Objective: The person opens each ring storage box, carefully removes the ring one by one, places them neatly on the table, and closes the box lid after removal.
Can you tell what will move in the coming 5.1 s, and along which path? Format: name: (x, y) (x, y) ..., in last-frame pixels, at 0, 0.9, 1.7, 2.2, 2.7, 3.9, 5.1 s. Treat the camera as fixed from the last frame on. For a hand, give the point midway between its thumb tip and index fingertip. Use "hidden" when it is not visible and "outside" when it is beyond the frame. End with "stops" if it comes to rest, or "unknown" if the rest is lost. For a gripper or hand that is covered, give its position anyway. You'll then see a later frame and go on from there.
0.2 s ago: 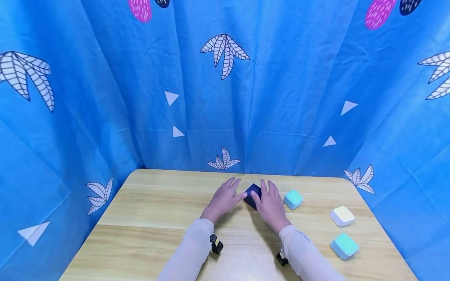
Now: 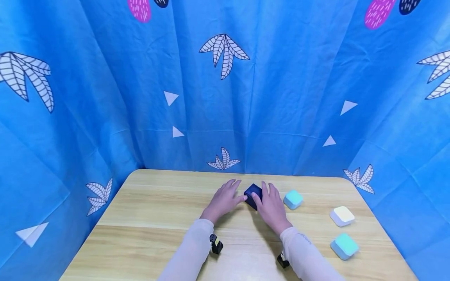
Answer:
navy blue ring box: (253, 195) (255, 195) (255, 195) (255, 195) (253, 197) (244, 204) (223, 212)
left hand: (241, 188) (248, 192) (249, 193) (250, 194) (248, 195) (238, 203) (216, 211)
right hand: (256, 188) (258, 198) (257, 199) (256, 200) (255, 200) (246, 206) (226, 213)

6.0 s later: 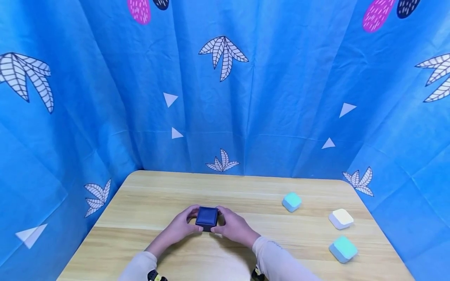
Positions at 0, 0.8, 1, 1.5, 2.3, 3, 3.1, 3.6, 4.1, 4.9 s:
navy blue ring box: (207, 219) (193, 223) (189, 223) (184, 223) (179, 222) (177, 222) stops
left hand: (199, 217) (185, 222) (181, 222) (175, 222) (170, 220) (164, 219) (164, 219) (162, 216) (161, 217) (165, 224)
right hand: (209, 220) (195, 223) (192, 225) (185, 226) (180, 227) (181, 230) (181, 231) (179, 236) (178, 236) (176, 220)

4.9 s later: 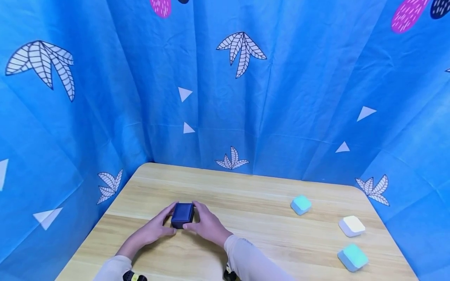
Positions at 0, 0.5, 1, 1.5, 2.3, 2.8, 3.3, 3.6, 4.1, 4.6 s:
left hand: (173, 216) (174, 216) (173, 216) (174, 216) (171, 212) (170, 210) (164, 208) (169, 215) stops
right hand: (185, 214) (183, 214) (182, 215) (183, 215) (184, 223) (181, 230) (187, 214) (185, 215) (183, 218) (183, 221)

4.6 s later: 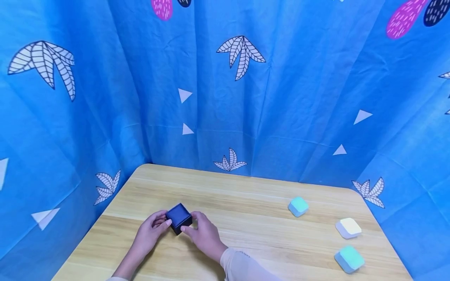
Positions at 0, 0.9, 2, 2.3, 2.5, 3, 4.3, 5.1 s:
right hand: (182, 223) (179, 229) (179, 219) (179, 217) (178, 217) (177, 216) (180, 210) (183, 205)

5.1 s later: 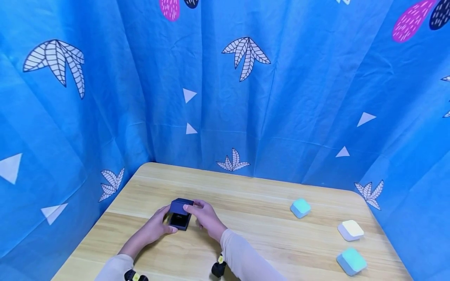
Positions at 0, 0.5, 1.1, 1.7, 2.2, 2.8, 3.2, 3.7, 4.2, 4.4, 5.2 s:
thin metal ring: (179, 217) (179, 217) (179, 217) (179, 217) (179, 217) (179, 217) (179, 216) (180, 215) (180, 216) (180, 216) (175, 227)
right hand: (186, 204) (186, 203) (191, 203) (182, 215) (176, 217) (176, 218) (177, 217) (176, 217) (177, 216) (177, 216) (173, 225)

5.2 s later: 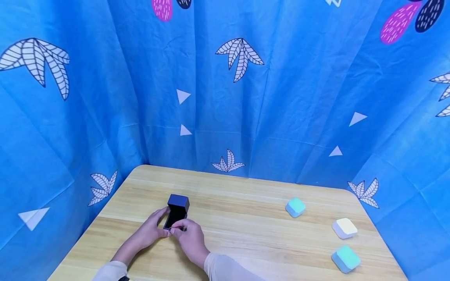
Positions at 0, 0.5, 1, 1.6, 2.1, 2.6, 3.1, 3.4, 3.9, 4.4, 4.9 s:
thin metal ring: (169, 232) (166, 242) (161, 253) (161, 257) stops
right hand: (167, 230) (163, 242) (158, 252) (156, 254) (156, 255) (155, 250) (162, 227) (167, 215) (177, 200) (182, 200) (180, 203)

